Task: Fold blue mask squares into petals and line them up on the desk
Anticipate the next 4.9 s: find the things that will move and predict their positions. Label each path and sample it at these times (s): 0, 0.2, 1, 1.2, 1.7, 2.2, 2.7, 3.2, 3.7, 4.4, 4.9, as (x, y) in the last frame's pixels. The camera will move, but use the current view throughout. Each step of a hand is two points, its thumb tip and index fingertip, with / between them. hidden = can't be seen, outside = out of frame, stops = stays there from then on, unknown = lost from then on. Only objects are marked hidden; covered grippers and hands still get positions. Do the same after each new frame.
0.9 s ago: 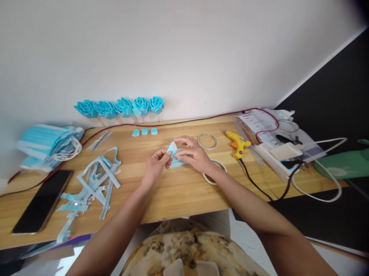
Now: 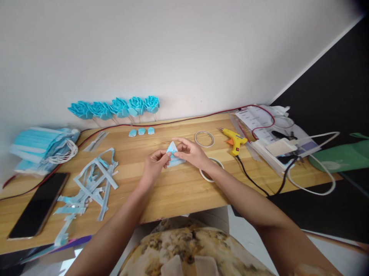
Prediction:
right hand: (174, 155)/(172, 140) (175, 154)/(171, 147) (176, 151)/(179, 156) (175, 154)/(174, 153) (176, 153)/(172, 154) (178, 152)/(169, 153) (178, 153)/(168, 153) (178, 147)/(177, 156) (177, 150)/(178, 152) (177, 151)/(179, 153) (177, 154)/(178, 155)

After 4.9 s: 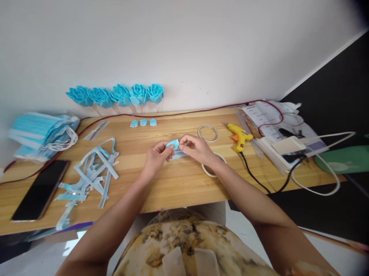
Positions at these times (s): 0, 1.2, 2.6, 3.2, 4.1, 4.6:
right hand: (180, 147)/(181, 148) (179, 147)/(182, 148) (179, 145)/(181, 149) (178, 147)/(181, 149) (197, 144)/(194, 143) (195, 141)/(194, 143)

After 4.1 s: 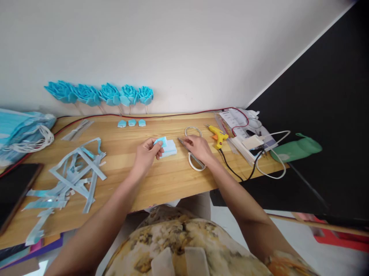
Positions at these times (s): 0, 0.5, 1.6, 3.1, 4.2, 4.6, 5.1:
right hand: (184, 142)/(182, 142) (183, 140)/(182, 142) (186, 143)/(184, 144) (185, 143)/(182, 141) (183, 145)/(180, 141) (181, 143)/(180, 145) (178, 139)/(174, 140)

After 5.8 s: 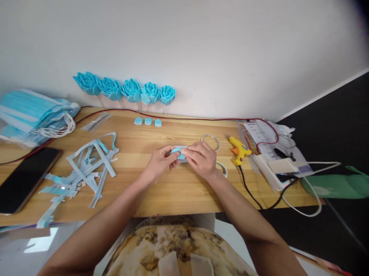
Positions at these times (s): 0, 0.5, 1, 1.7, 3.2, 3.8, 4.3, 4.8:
right hand: (186, 153)/(179, 151) (185, 154)/(179, 152) (184, 153)/(179, 152) (187, 152)/(183, 141) (188, 149)/(183, 141) (187, 149)/(183, 141) (192, 146)/(189, 136) (201, 159)/(199, 159)

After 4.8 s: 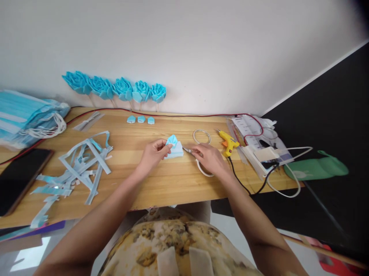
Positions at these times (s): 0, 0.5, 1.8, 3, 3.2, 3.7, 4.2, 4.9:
blue mask fabric square (petal piece): (172, 142) (173, 143) (173, 142) (174, 142) (176, 144) (175, 147) (178, 147) (175, 143)
left hand: (173, 144)/(169, 151) (174, 145)/(172, 153) (174, 145)/(172, 155) (175, 145)/(171, 156) (178, 148)/(174, 156) (178, 150)/(174, 154) (177, 147)/(173, 150) (175, 144)/(172, 149)
right hand: (193, 152)/(191, 152) (193, 151)/(190, 152) (183, 145)/(176, 142) (183, 142)/(179, 134) (179, 146)/(177, 135) (182, 143)/(177, 136) (182, 143)/(179, 135) (178, 148)/(175, 137)

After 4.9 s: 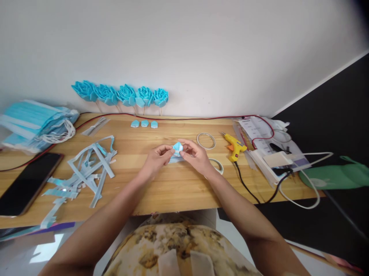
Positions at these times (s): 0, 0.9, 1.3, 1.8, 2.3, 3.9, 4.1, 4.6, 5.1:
blue mask fabric square (petal piece): (177, 148) (178, 147) (175, 143) (177, 141) (165, 125) (160, 126) stops
right hand: (180, 153)/(177, 141) (180, 152)/(177, 140) (185, 146)/(183, 134) (179, 140)/(175, 137) (165, 123)/(163, 119) (178, 144)/(175, 142) (186, 158)/(183, 156) (192, 170)/(187, 167) (185, 157)/(181, 156)

